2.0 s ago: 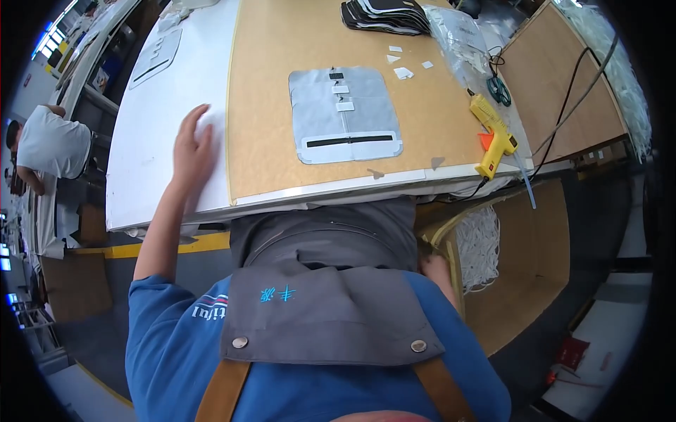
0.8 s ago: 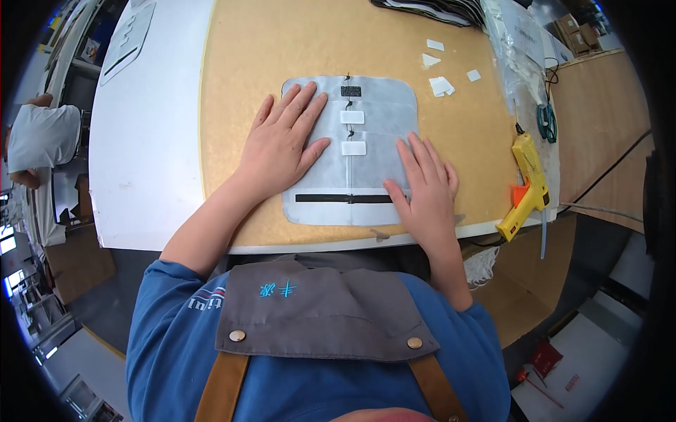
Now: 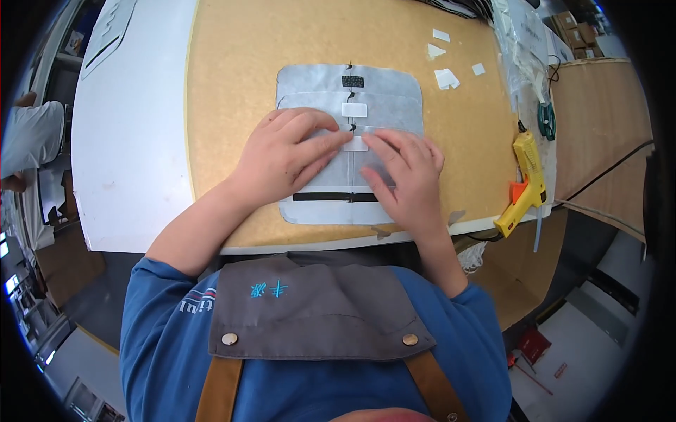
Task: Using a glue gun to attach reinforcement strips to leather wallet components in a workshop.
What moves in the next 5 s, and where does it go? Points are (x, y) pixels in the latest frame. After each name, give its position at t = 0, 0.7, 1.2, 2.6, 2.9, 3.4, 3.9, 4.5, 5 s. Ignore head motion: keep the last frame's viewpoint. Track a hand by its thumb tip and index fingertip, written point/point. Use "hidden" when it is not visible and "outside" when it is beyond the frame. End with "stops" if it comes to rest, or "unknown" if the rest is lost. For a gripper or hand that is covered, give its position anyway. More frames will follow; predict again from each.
yellow hot glue gun: (528, 179) (528, 172) (525, 173) (533, 170) (534, 169) (534, 168) (530, 171) (546, 200) (499, 168)
bunch of small white reinforcement strips: (447, 79) (447, 79) (447, 79) (422, 12) (419, 20) (410, 42) (395, 79) (219, 231) hidden
left hand: (328, 152)/(346, 133) (311, 131)/(330, 111) (316, 126)/(331, 111) (423, 20)/(420, 10) (432, 40)/(427, 28) (470, 66)/(466, 58) (395, 49)/(396, 61) (213, 197)/(223, 186) (290, 159)/(296, 151)
right hand: (367, 167)/(371, 134) (515, 194)/(528, 204) (514, 203)/(512, 199) (521, 198)/(507, 192) (519, 199)/(511, 187) (520, 199)/(512, 185) (517, 205)/(512, 169) (527, 252)/(524, 199) (484, 230)/(481, 166)

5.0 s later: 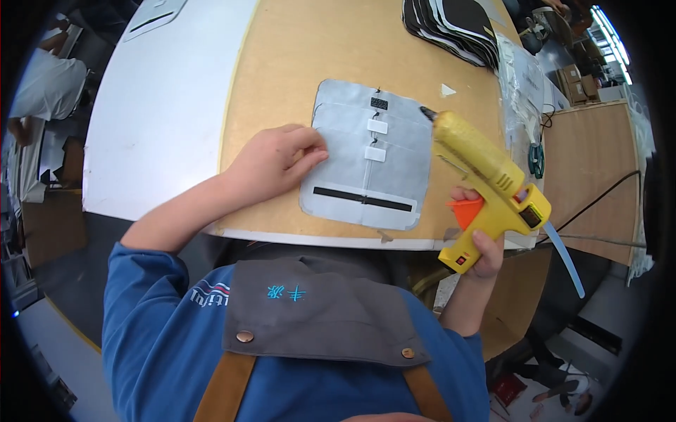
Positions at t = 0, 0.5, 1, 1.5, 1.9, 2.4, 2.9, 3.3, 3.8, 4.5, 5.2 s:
yellow hot glue gun: (491, 190) (452, 150) (450, 152) (447, 153) (448, 157) (453, 159) (447, 155) (450, 153) (455, 158) (448, 154) (456, 164)
left hand: (317, 157)/(322, 151) (334, 148)/(349, 129) (329, 141)/(343, 119) stops
right hand: (478, 236)/(477, 184) (450, 187)/(445, 151) unknown

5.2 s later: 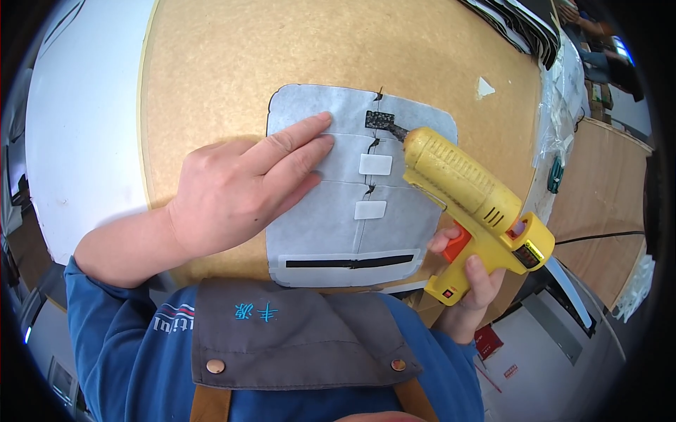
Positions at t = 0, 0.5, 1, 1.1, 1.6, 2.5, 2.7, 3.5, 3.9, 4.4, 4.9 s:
right hand: (467, 261)/(469, 211) (472, 251)/(463, 208) (474, 255)/(463, 213) (475, 253)/(464, 210) (473, 258)/(464, 215) (463, 259)/(461, 204) (469, 250)/(463, 200) (471, 251)/(471, 201) (476, 254)/(465, 213) (476, 248)/(464, 208) (475, 257)/(461, 220)

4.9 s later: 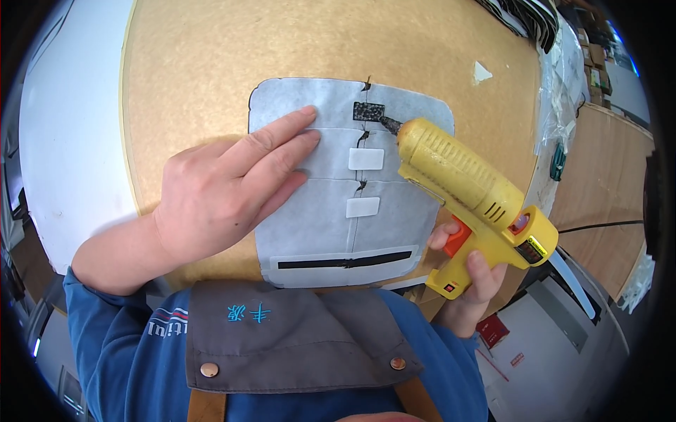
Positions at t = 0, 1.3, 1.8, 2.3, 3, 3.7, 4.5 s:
yellow hot glue gun: (477, 203) (532, 228) (521, 211) (530, 227) stops
bunch of small white reinforcement strips: hidden (195, 185) (270, 250) (309, 300) (289, 284) hidden hidden
single white reinforcement strip: hidden hidden hidden (339, 293) (402, 219) (366, 98) (369, 108)
left hand: (283, 176)/(309, 141) (217, 204)/(232, 139) (293, 268)/(303, 203) (342, 313)/(346, 294) (311, 255)/(326, 264) (324, 120)/(346, 103) (326, 126)/(361, 110)
right hand: (476, 251)/(461, 212) (537, 240)/(530, 219) (526, 232)/(516, 244) (361, 306)/(375, 305) (419, 233)/(424, 230) (381, 106)/(390, 112) (380, 154)/(395, 109)

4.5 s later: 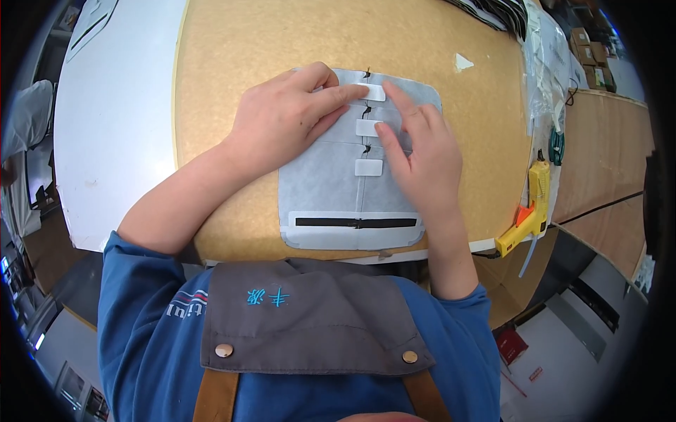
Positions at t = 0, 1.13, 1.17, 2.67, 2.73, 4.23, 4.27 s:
set of three overlapping gray wallet panels: (359, 161) (359, 161) (359, 161) (352, 166) (354, 165) (83, 63) (86, 60)
left hand: (338, 107)/(364, 93) (317, 71)/(328, 43) (311, 64)/(319, 38) (311, 89)/(295, 76) (305, 84)/(287, 76) (71, 71)/(69, 66) (67, 77)/(64, 71)
right hand: (382, 129)/(391, 92) (382, 70)/(402, 34) (374, 57)/(394, 19) (358, 166)/(365, 142) (354, 164)/(362, 140) (456, 130)/(455, 127) (453, 129)/(452, 127)

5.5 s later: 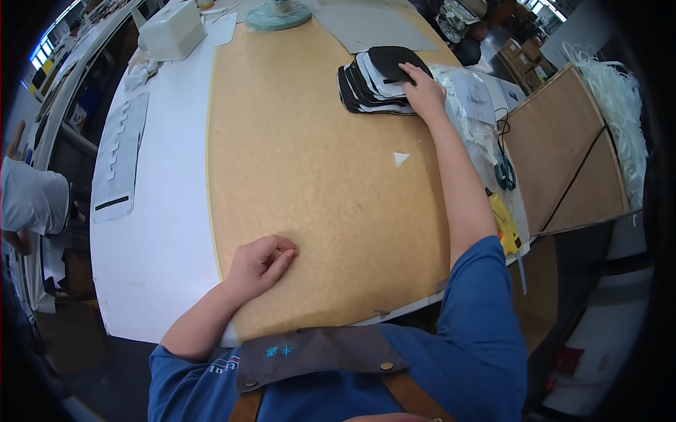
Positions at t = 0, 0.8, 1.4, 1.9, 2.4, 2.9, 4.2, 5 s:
gray and black wallet panel with zipper slot: (397, 63) (332, 273) (332, 264) (333, 248) stops
gray and black wallet panel with zipper slot: hidden (391, 73) (404, 55) (340, 294) (328, 294) (329, 285) (339, 265) (339, 265)
left hand: (290, 253)/(288, 250) (288, 247)/(292, 235) (282, 249)/(273, 223) (301, 264)/(314, 277) (287, 272)/(284, 261) (291, 253)/(281, 228) (308, 293)/(329, 273) (316, 291)/(330, 275)
right hand: (394, 81)/(400, 63) (358, 137)/(354, 113) (419, 69)/(418, 64) (361, 317)/(350, 301) (377, 275)/(383, 271) (374, 268)/(389, 269) (392, 192)/(398, 153) (402, 97)/(402, 72)

